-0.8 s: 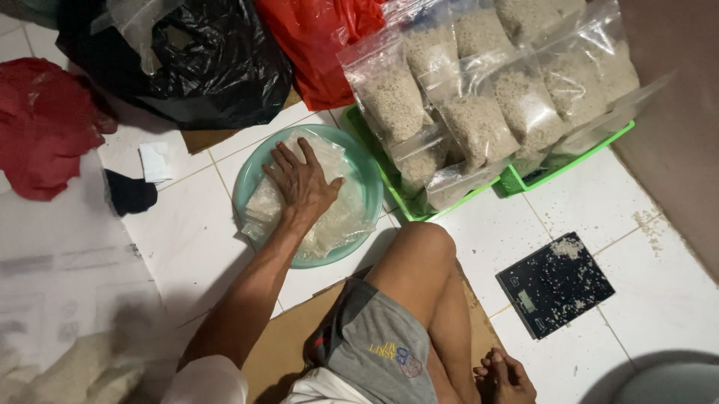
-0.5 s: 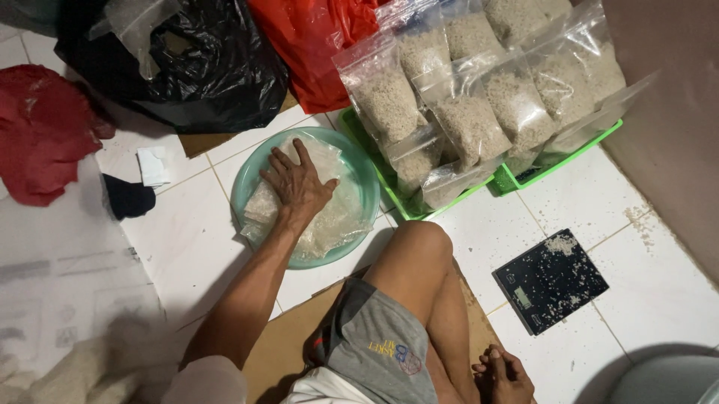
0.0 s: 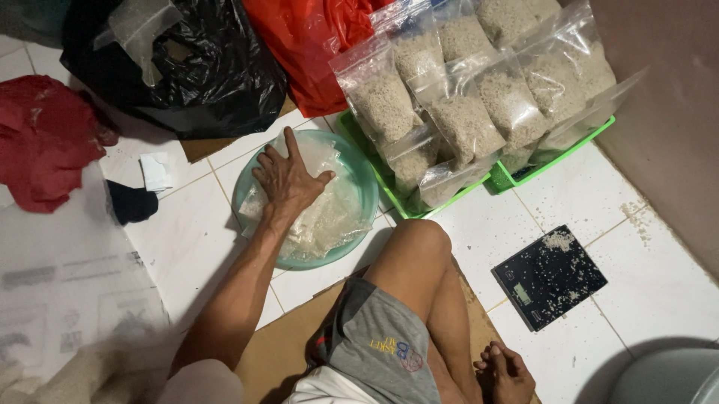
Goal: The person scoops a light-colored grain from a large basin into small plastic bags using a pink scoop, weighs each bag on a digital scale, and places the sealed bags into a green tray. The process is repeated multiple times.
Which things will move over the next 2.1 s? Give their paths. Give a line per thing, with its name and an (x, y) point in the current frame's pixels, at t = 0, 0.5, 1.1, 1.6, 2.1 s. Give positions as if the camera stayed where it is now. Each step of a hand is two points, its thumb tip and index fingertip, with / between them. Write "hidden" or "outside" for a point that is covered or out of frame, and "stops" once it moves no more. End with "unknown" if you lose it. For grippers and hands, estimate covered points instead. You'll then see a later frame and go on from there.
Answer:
small empty clear plastic bag: hidden (391, 150) (626, 357) (645, 394) outside
left hand: (333, 175)/(286, 129) (408, 198)/(364, 111) outside/(649, 325) outside/(667, 349) outside/(685, 384)
right hand: (493, 344)/(492, 343) (500, 345)/(499, 343) (655, 399)/(660, 389) outside outside

